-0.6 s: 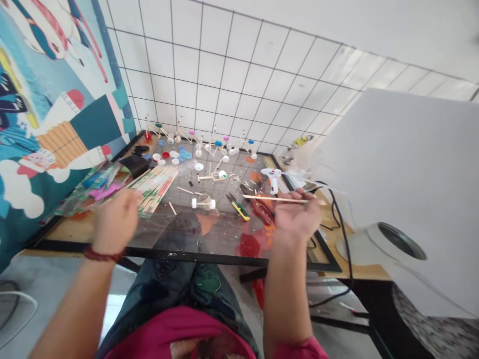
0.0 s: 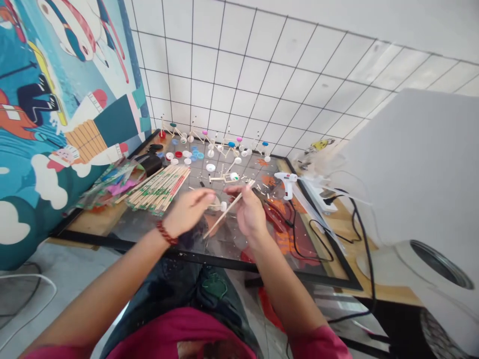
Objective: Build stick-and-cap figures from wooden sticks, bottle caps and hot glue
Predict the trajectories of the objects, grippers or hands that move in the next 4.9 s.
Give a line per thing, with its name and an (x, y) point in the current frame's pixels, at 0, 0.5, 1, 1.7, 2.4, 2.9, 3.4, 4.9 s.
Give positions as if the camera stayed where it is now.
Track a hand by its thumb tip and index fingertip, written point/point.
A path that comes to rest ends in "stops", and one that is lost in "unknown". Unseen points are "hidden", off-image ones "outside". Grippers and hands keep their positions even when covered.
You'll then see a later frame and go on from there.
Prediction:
pair of wooden chopsticks: (228, 209) (219, 205) (219, 212) (216, 211) (219, 217) (221, 225) (224, 231) (223, 241)
red-handled pliers: (271, 210) (271, 210) (271, 210) (271, 210) (271, 210) (271, 210) (271, 210) (266, 186)
left hand: (210, 196)/(212, 198) (233, 191)/(228, 200) (235, 199)/(228, 207) (234, 196)/(229, 201) (240, 202)/(235, 209) (237, 207)/(240, 212) (241, 215)/(241, 221) (235, 239)/(231, 247)
right hand: (245, 183)/(231, 193) (229, 187)/(223, 192) (228, 189)/(224, 197) (232, 189)/(228, 191) (233, 192)/(231, 197) (233, 192)/(230, 196) (242, 197)/(241, 204) (258, 196)/(265, 207)

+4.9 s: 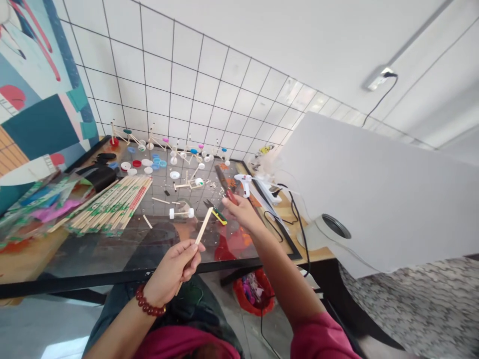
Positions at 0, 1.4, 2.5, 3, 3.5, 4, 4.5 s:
pair of wooden chopsticks: (195, 247) (195, 240) (188, 232) (202, 256) stops
red-handled pliers: (228, 189) (227, 204) (220, 219) (229, 210) (231, 210) (236, 207) (236, 206)
left hand: (206, 243)/(203, 252) (204, 240)/(201, 248) (200, 230)/(197, 236) (213, 254)/(209, 260) (214, 251)/(211, 259) (211, 250)/(209, 257) (209, 250)/(209, 258)
right hand: (222, 199)/(230, 208) (218, 214)/(216, 216) (226, 234)/(217, 234) (223, 218)/(214, 215) (219, 220)/(216, 218) (221, 217)/(222, 218) (219, 218)/(223, 219)

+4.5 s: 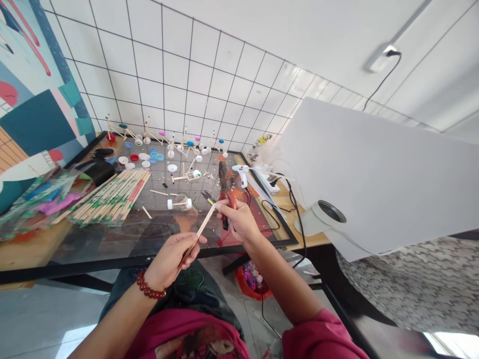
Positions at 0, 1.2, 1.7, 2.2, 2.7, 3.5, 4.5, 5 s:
pair of wooden chopsticks: (195, 239) (198, 242) (189, 230) (186, 229) (198, 242) (185, 230) (183, 221) (185, 222)
red-handled pliers: (227, 192) (227, 194) (225, 207) (224, 206) (229, 195) (216, 213) (198, 225) (199, 229)
left hand: (204, 235)/(205, 244) (205, 237)/(207, 246) (198, 227)/(199, 234) (195, 226)/(195, 235) (209, 239)/(205, 251) (194, 226)/(192, 235) (185, 221)/(178, 238) unknown
right hand: (213, 205)/(217, 207) (214, 206)/(212, 206) (221, 224)/(216, 213) (217, 221)/(213, 215) (218, 211)/(220, 213) (211, 235)/(205, 223) (206, 248)/(195, 243) (209, 246)/(197, 240)

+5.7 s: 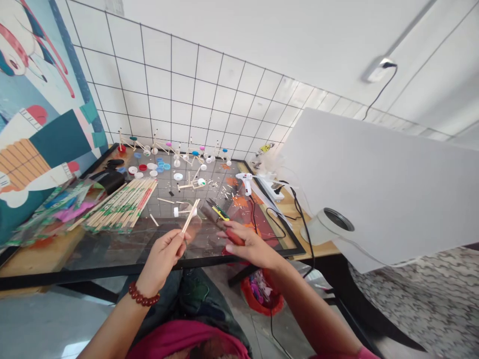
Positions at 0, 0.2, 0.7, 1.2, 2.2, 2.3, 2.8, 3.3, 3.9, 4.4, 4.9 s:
pair of wooden chopsticks: (182, 233) (195, 245) (201, 249) (200, 250) (198, 250) (193, 237) (181, 202) (182, 204) (185, 213) (183, 226) (186, 235)
red-handled pliers: (222, 226) (234, 201) (233, 201) (232, 202) (226, 200) (223, 196) (206, 205) (197, 214) (197, 220) (196, 234) (201, 238)
left hand: (191, 232)/(191, 241) (202, 243)/(202, 253) (208, 247)/(207, 259) (205, 248)/(206, 258) (206, 246)/(208, 256) (200, 233)/(200, 242) (189, 202)/(189, 208) (183, 208)/(178, 222) (187, 217)/(179, 232) (193, 221)/(182, 237) (193, 234)/(190, 249)
right hand: (221, 248)/(214, 238) (223, 215)/(222, 218) (222, 214)/(223, 219) (221, 217)/(223, 221) (214, 213)/(218, 219) (214, 207)/(214, 210) (203, 221)/(198, 212) (198, 232)/(193, 222) (203, 234)/(199, 233) (208, 246)/(202, 226) (212, 249)/(205, 235)

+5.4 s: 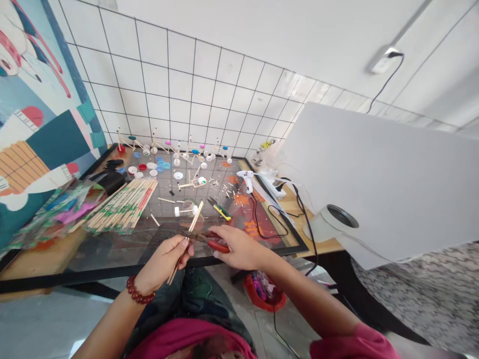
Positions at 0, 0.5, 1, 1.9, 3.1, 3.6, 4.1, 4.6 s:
pair of wooden chopsticks: (186, 240) (188, 232) (187, 237) (189, 233) (192, 229) (192, 229) (190, 230) (196, 215)
red-handled pliers: (204, 238) (205, 237) (206, 238) (205, 237) (206, 235) (206, 235) (204, 236) (207, 222)
left hand: (195, 237)/(192, 254) (196, 231)/(193, 245) (196, 236)/(193, 253) (196, 234)/(187, 252) (200, 228)/(192, 249) (199, 229)/(190, 252) (197, 231)/(188, 252) (199, 217)/(194, 233)
right hand: (214, 254)/(206, 235) (215, 250)/(206, 234) (215, 253)/(207, 235) (217, 252)/(206, 238) (219, 254)/(204, 235) (220, 253)/(205, 236) (219, 255)/(203, 237) (215, 242)/(210, 228)

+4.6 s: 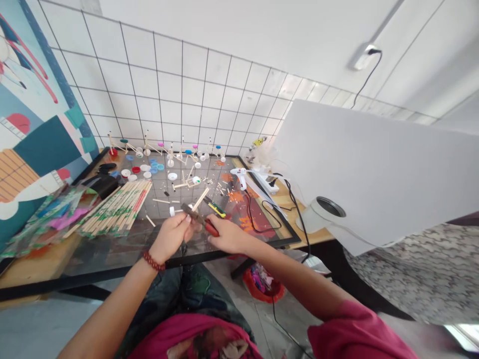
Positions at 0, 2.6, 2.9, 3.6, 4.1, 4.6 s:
pair of wooden chopsticks: (191, 213) (198, 189) (199, 186) (189, 187) (183, 198) (176, 203)
red-handled pliers: (202, 220) (205, 203) (207, 198) (210, 196) (225, 189) (227, 197)
right hand: (211, 239)/(205, 226) (200, 216)/(202, 214) (204, 215)/(208, 208) (212, 210)/(210, 211) (224, 203)/(217, 201) (225, 201)/(230, 195)

